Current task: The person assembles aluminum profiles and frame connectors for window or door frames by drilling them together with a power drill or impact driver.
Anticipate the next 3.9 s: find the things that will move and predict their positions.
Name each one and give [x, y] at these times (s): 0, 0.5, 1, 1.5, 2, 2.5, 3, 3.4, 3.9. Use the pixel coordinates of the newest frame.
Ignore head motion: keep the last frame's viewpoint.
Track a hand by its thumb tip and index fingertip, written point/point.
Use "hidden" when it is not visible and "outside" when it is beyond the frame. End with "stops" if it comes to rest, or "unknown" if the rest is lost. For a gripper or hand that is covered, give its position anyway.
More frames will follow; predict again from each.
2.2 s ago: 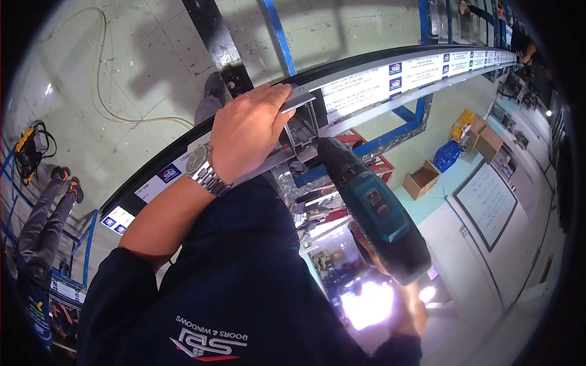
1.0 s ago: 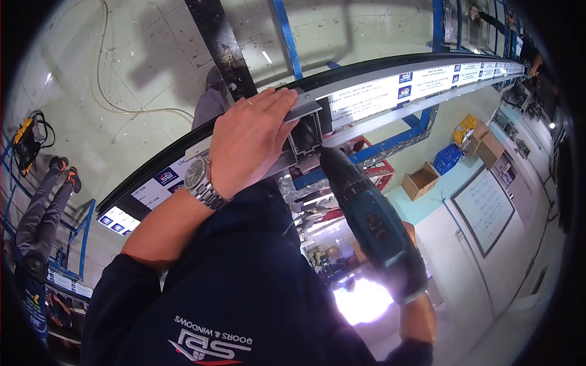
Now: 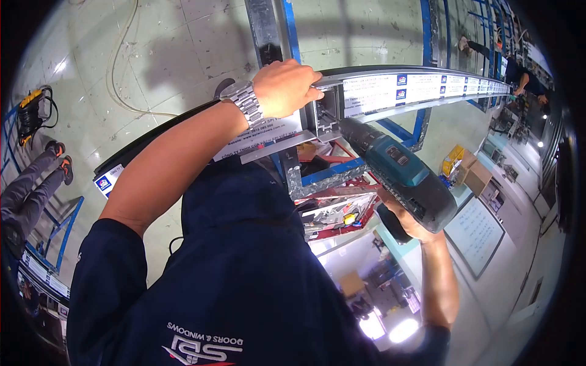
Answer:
teal cordless drill: [399, 167] [398, 165] [388, 160] [403, 205] [394, 200] [370, 188] [367, 187] [370, 186] [371, 183]
right hand: [385, 195]/[387, 180] [385, 197]/[387, 181] [378, 193]/[382, 169] [384, 231]/[390, 215] [372, 225]/[377, 208] [363, 213]/[364, 188] [369, 209]/[370, 186] [371, 205]/[369, 181] [373, 200]/[374, 182]

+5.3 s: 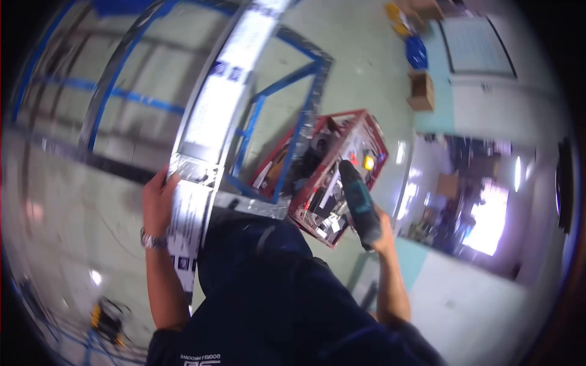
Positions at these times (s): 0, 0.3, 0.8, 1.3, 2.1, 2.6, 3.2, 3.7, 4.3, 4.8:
teal cordless drill: [359, 199] [366, 190] [368, 142] [368, 151] [368, 151] [368, 151] [368, 151] [368, 151] [368, 151] hidden
gray pneumatic screwdriver: hidden hidden [341, 202] [339, 202] [332, 278] [338, 278] [342, 247] [332, 242] [327, 238] [308, 209]
left hand: [175, 176]/[172, 165] [170, 180]/[155, 163] [284, 241]/[280, 231] [347, 194]/[349, 187] [350, 182]/[349, 181] [355, 183]/[354, 180] [308, 202]/[314, 205] [223, 215]/[233, 214] [203, 200]/[212, 196] [206, 180]/[218, 175]
right hand: [353, 221]/[359, 203] [368, 206]/[375, 191] [367, 161]/[375, 148] [349, 218]/[354, 203] [335, 279]/[343, 271] [344, 275]/[347, 272] [345, 254]/[349, 242] [313, 259]/[314, 239] [305, 259]/[305, 243] [288, 239]/[292, 225]

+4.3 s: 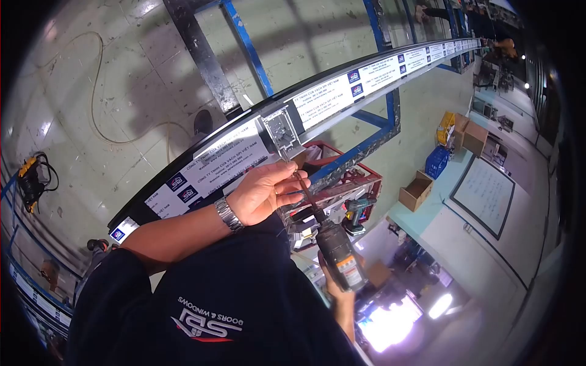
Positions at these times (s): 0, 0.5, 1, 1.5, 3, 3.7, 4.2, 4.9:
gray pneumatic screwdriver: [340, 254] [354, 229] [365, 207] [354, 185] [349, 176] [355, 252] [354, 245] [357, 218]
left hand: [289, 165]/[297, 168] [299, 151]/[310, 156] [298, 147]/[310, 150] [265, 178]/[266, 171] [277, 177]/[278, 174] [273, 164]/[277, 163] [286, 165]/[291, 167] [285, 149]/[298, 158]
right hand: [318, 260]/[326, 249] [332, 241]/[339, 233] [343, 222]/[350, 210] [345, 207]/[346, 183] [342, 193]/[340, 171] [332, 261]/[336, 254] [334, 258]/[338, 246] [341, 238]/[344, 215]

